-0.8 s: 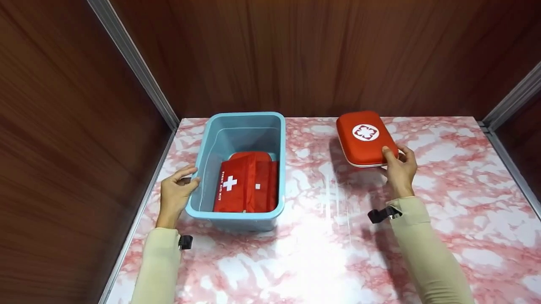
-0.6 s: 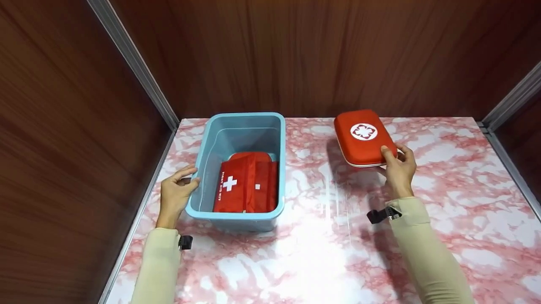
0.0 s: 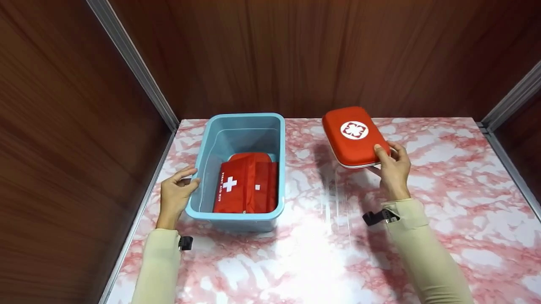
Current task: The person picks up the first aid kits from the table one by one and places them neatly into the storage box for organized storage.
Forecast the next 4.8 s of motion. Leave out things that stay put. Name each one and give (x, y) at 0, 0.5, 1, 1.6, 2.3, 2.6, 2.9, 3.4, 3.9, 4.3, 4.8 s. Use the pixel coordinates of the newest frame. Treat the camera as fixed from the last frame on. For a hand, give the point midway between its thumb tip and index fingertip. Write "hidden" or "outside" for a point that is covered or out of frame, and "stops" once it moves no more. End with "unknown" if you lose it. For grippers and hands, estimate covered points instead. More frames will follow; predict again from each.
red hard-shell first aid case: (356, 137) (347, 139) (333, 141) (321, 140) (307, 138) (295, 141) (286, 145) (272, 148) (259, 151) (253, 155) (251, 154)
right hand: (384, 141) (376, 142) (364, 143) (352, 143) (339, 141) (328, 142) (318, 145) (303, 147) (289, 148) (281, 146) (277, 144)

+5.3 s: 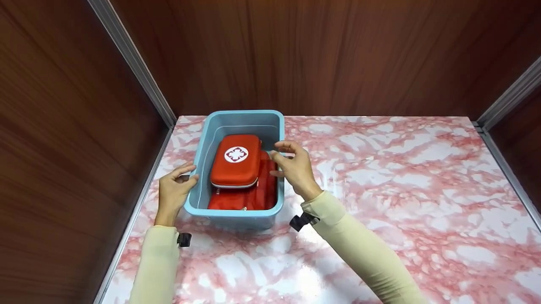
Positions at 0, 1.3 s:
right hand: (277, 147) (303, 153)

